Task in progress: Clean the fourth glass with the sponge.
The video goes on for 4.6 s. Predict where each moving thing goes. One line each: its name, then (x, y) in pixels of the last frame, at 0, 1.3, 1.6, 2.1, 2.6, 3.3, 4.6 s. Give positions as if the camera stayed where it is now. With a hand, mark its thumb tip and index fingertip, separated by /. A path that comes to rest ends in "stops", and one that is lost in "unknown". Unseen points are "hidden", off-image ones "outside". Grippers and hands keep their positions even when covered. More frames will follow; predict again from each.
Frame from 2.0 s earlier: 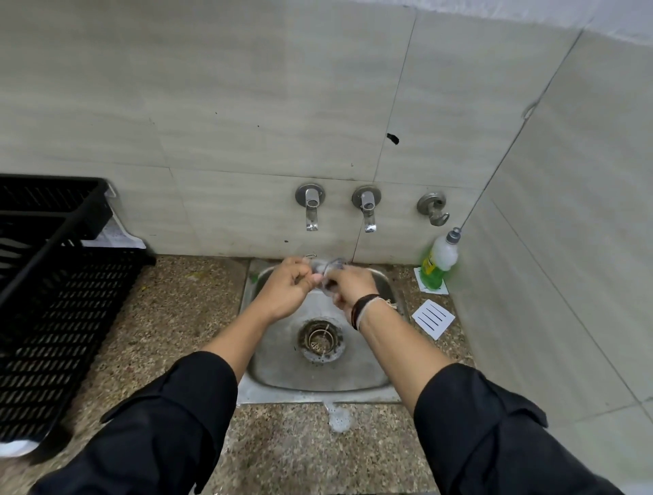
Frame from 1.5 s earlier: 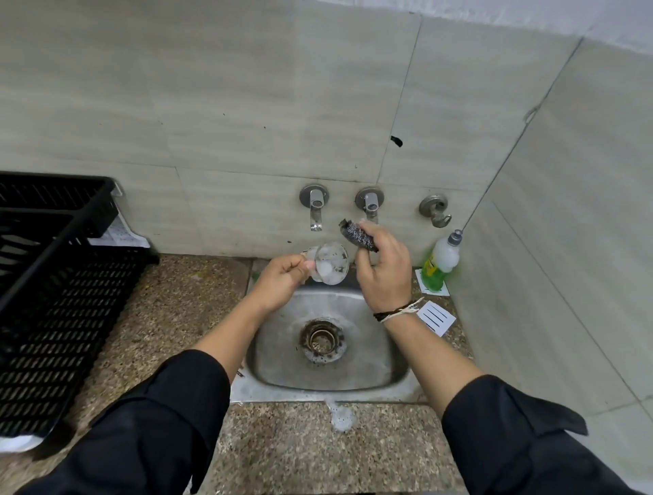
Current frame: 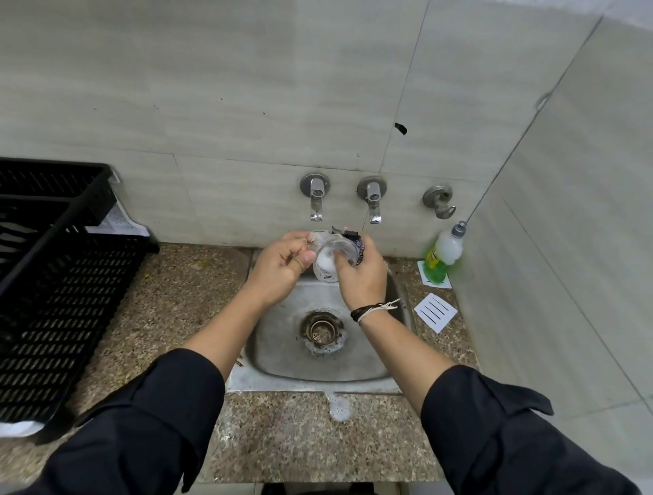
small clear glass cup: (329, 256) (323, 250) (322, 249) (303, 250) (324, 255) (310, 259) (315, 255)
dark scouring sponge: (350, 245) (348, 242) (350, 236) (370, 246) (348, 246) (337, 254) (330, 255)
left hand: (314, 255)/(303, 271) (314, 253)/(319, 233) (318, 252)/(322, 239) (304, 255)/(295, 245) (326, 257)/(304, 235) (313, 264)/(320, 254) (312, 246)/(333, 239)
right hand: (338, 250)/(344, 234) (344, 252)/(350, 234) (340, 245)/(351, 230) (367, 242)/(375, 236) (342, 255)/(341, 249) (330, 262)/(328, 239) (351, 264)/(333, 248)

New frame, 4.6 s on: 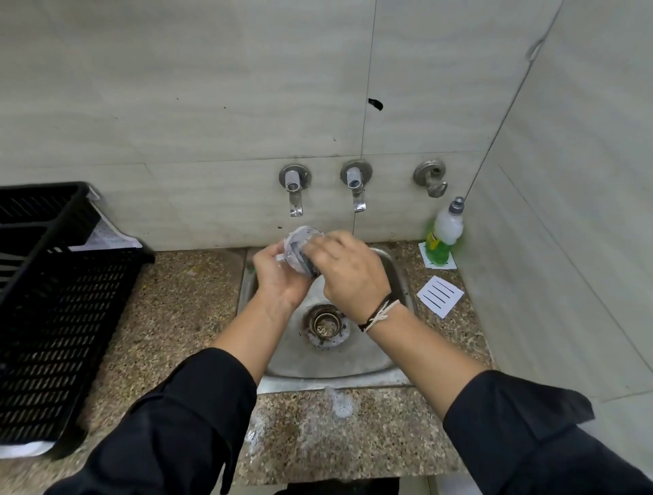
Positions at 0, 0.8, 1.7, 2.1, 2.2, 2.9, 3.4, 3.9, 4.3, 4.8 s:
small clear glass cup: (296, 253) (301, 258) (299, 274) (310, 270) (306, 264) (295, 268) (312, 254) (319, 250) (314, 253) (297, 254)
dark scouring sponge: (305, 254) (314, 263) (305, 263) (312, 253) (309, 248) (314, 248) (328, 230) (341, 246) (339, 247) (327, 261)
left hand: (291, 244)/(314, 234) (288, 248)/(307, 247) (282, 236)/(313, 250) (290, 228)/(321, 248) (284, 227)/(314, 244) (266, 246)/(308, 251) (315, 248)/(310, 239) (329, 240)/(321, 232) (315, 235)/(313, 241) (309, 266)/(307, 253)
right hand: (328, 262)/(309, 246) (305, 270)/(308, 256) (318, 279)/(300, 247) (317, 263)/(309, 253) (317, 260)/(317, 256) (313, 265)/(308, 257) (314, 242)/(321, 238) (327, 246)/(328, 252) (326, 251)/(321, 253) (331, 257)/(320, 258)

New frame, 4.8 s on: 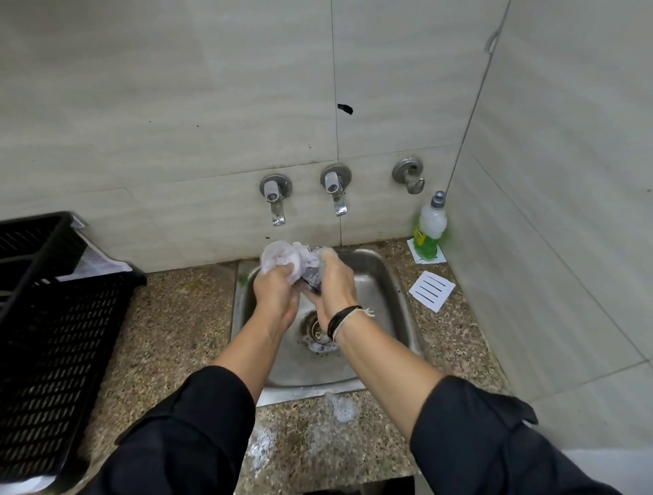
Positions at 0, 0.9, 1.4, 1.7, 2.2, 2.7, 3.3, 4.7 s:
small clear glass cup: (283, 262) (284, 277) (287, 273) (291, 274) (297, 274) (288, 267) (291, 256) (288, 251)
dark scouring sponge: (310, 266) (317, 252) (292, 262) (301, 255) (315, 261) (292, 259) (304, 243) (299, 263)
left hand: (295, 273)/(293, 260) (291, 266)/(298, 261) (290, 262)/(301, 261) (305, 270)/(309, 274) (298, 270)/(301, 255) (298, 265)/(301, 256) (293, 259)/(301, 244) (314, 262)/(281, 229)
right hand: (314, 262)/(304, 264) (314, 252)/(314, 259) (289, 273)/(291, 246) (297, 262)/(303, 245) (315, 279)/(314, 246) (304, 260)/(293, 242) (306, 258)/(302, 228) (310, 258)/(298, 242)

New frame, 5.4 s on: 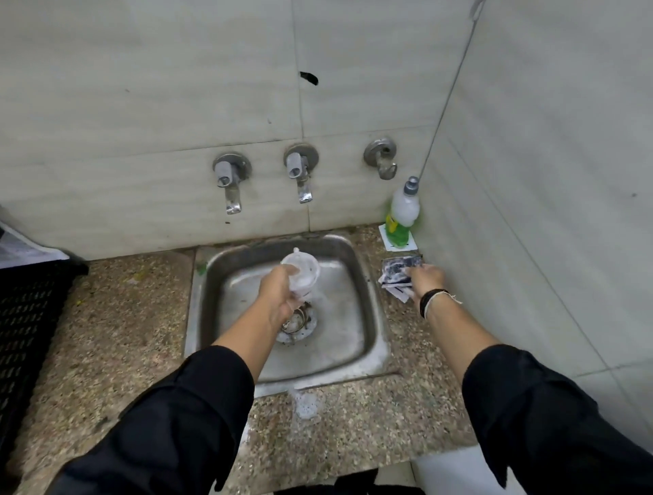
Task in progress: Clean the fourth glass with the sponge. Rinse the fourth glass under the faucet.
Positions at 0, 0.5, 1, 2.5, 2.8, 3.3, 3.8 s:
small clear glass cup: (299, 272) (306, 254) (307, 235) (285, 236) (307, 222) (304, 226) (297, 225)
chrome faucet lever handle: (295, 164) (295, 164) (296, 160) (307, 158) stops
left hand: (298, 274)/(295, 269) (302, 253)/(302, 246) (303, 231)/(300, 229) (291, 220)/(299, 221) (316, 222)/(321, 223) (304, 217)/(310, 218) (300, 216)/(306, 217)
right hand: (402, 275)/(403, 271) (375, 241)/(380, 233) (287, 167)/(295, 172) (298, 243)/(273, 207) (305, 232)/(302, 201) (292, 239)/(292, 213) (294, 225)/(298, 199)

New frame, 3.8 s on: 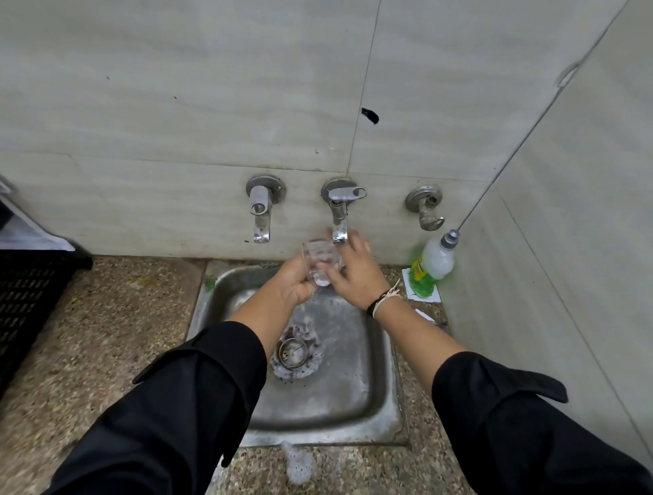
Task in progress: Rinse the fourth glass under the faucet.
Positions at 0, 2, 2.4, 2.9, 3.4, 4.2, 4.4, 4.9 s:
small clear glass cup: (322, 261) hidden (321, 263) (310, 255) (316, 263) (330, 266) (329, 264) (317, 262)
left hand: (326, 251)/(333, 253) (313, 255)/(321, 255) (331, 259)/(336, 259) (288, 229)/(328, 244) (296, 236)/(334, 252) (331, 246)/(332, 248) (342, 261)/(305, 231) (339, 277)/(324, 253)
right hand: (321, 263)/(328, 234) (306, 262)/(299, 247) (323, 254)/(328, 255) (315, 272)/(317, 252) (325, 285)/(330, 249) (311, 277)/(329, 261) (314, 283)/(330, 266) (338, 288)/(331, 250)

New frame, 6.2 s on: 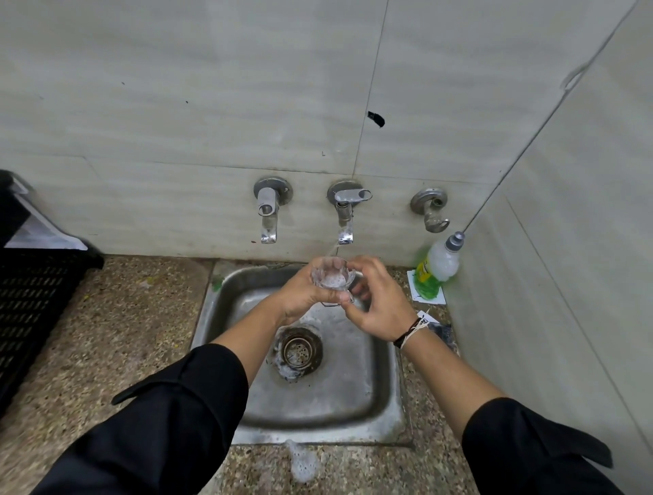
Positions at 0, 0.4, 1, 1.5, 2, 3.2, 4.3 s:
small clear glass cup: (332, 279) (337, 264) (327, 262) (326, 264) (325, 271) hidden (318, 255)
left hand: (345, 302)/(342, 272) (343, 295)/(345, 257) (339, 288)/(335, 252) (335, 288)/(333, 251) (325, 251)/(335, 256) (302, 245)/(320, 246) (334, 245)/(320, 257)
right hand: (341, 298)/(347, 264) (344, 312)/(333, 283) (344, 292)/(326, 271) (342, 291)/(323, 269) (316, 282)/(326, 255) (305, 265)/(300, 238) (323, 270)/(330, 254)

